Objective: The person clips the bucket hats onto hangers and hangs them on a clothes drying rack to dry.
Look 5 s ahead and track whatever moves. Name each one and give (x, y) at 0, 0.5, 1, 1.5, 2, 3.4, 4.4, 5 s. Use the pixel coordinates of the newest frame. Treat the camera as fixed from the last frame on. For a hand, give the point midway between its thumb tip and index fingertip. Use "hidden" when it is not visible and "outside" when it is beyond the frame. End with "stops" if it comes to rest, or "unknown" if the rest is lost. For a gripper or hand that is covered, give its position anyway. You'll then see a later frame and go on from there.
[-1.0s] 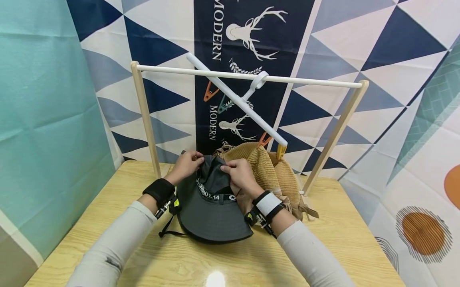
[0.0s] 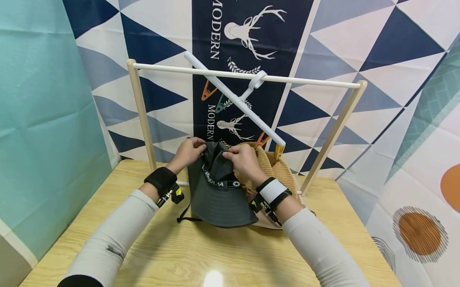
dark gray bucket hat: (218, 187) (218, 181) (216, 178) (215, 178) (219, 174) (226, 165) stops
left hand: (213, 145) (211, 140) (210, 138) (209, 138) (211, 130) (222, 109) (234, 105) (234, 107)
right hand: (230, 155) (228, 150) (229, 150) (226, 145) (226, 142) (234, 129) (234, 128) (232, 132)

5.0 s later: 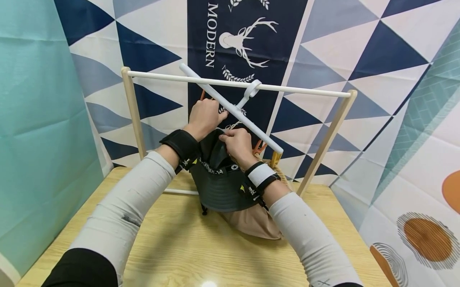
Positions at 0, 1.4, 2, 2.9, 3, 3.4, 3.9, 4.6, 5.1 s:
left hand: (228, 113) (228, 116) (233, 118) (229, 123) (228, 125) (227, 127) (227, 129) (228, 125) (224, 124)
right hand: (227, 138) (226, 134) (226, 135) (229, 138) (229, 138) (231, 140) (231, 142) (233, 146) (233, 148)

